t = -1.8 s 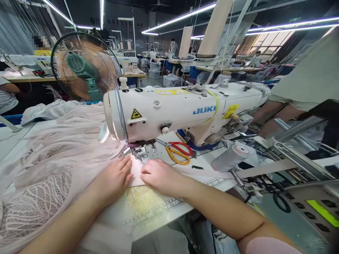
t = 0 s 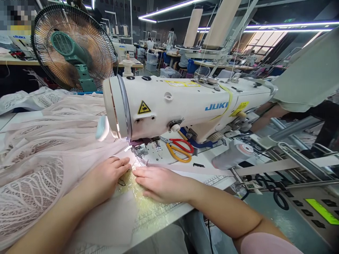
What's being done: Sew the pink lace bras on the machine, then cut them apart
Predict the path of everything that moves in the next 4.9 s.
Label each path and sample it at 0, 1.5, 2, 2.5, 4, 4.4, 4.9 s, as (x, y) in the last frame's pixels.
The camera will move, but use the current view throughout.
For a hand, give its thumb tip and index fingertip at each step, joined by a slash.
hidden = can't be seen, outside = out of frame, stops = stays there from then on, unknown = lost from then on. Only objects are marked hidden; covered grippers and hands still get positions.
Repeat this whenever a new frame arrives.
pink lace bra piece: (28, 190) (36, 180) stops
pink lace bra piece: hidden (97, 247) outside outside (21, 244) (21, 225) (29, 218)
right hand: (142, 195)/(136, 183) outside (161, 209)/(156, 207) (122, 230)/(124, 213) (132, 182)/(129, 177) (143, 183)/(141, 186) (146, 192)/(144, 194)

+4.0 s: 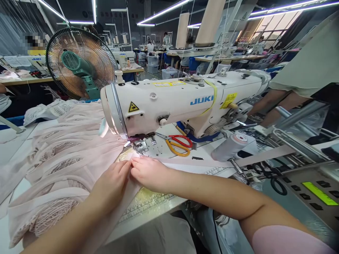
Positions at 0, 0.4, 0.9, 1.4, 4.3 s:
pink lace bra piece: (50, 217) (50, 206) (54, 202) (59, 196) (78, 159)
left hand: (125, 174)/(132, 165) (128, 168)/(129, 160) (132, 168)/(135, 160) (134, 164)/(136, 155) (75, 193)/(82, 178)
right hand: (134, 175)/(132, 171) (144, 176)/(142, 178) (147, 183)/(145, 185) (145, 178)/(142, 176) unknown

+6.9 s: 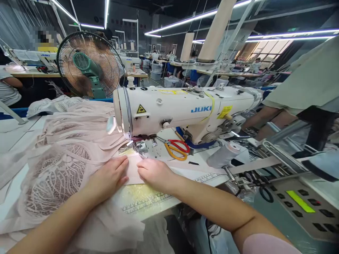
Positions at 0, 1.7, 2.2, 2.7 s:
pink lace bra piece: (59, 185) (61, 168) (61, 170) (61, 167)
right hand: (139, 174)/(141, 175) (135, 188)/(134, 186) (136, 185)/(135, 186) (136, 184)/(136, 186)

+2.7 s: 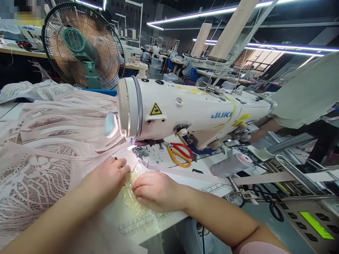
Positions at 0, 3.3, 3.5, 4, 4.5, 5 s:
pink lace bra piece: (35, 181) (43, 153) stops
pink lace bra piece: hidden (36, 244) (12, 236) (44, 229) (48, 218) (51, 208)
right hand: (137, 199)/(136, 199) (128, 183)/(128, 181) (117, 200)/(120, 190) (114, 203)/(114, 181) (119, 209)/(119, 179) (121, 208)/(119, 180)

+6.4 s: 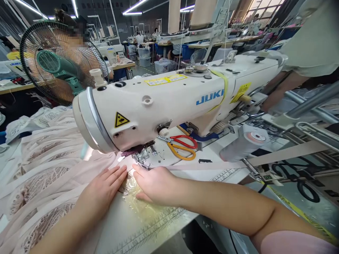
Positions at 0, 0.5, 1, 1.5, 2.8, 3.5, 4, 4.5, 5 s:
pink lace bra piece: (47, 224) (46, 209) (63, 229) (63, 191) (44, 165) stops
pink lace bra piece: hidden hidden hidden hidden outside (51, 220) (29, 231) (32, 227) (42, 216)
left hand: (115, 184)/(129, 172) (115, 169)/(123, 160) outside/(85, 244) (66, 237)/(67, 211) outside unknown
right hand: (134, 197)/(135, 175) (135, 198)/(136, 180) outside outside/(154, 241) outside/(176, 240) (137, 184)/(136, 186) (130, 195)/(128, 186) (147, 209)/(144, 202) (144, 211)/(138, 196)

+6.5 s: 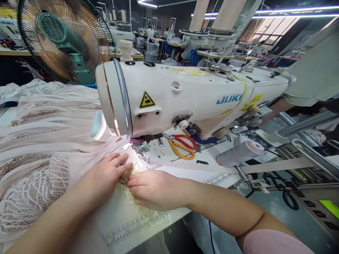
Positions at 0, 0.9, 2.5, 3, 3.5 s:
pink lace bra piece: (33, 192) (37, 186) (6, 190) stops
pink lace bra piece: hidden hidden outside outside (62, 232)
left hand: (113, 171)/(131, 166) (113, 162)/(126, 157) (40, 205)/(40, 203) (112, 159)/(118, 147) (115, 145)/(115, 147)
right hand: (133, 204)/(133, 196) (133, 205)/(133, 196) (146, 194)/(144, 198) (110, 217)/(108, 200) (111, 216)/(116, 173)

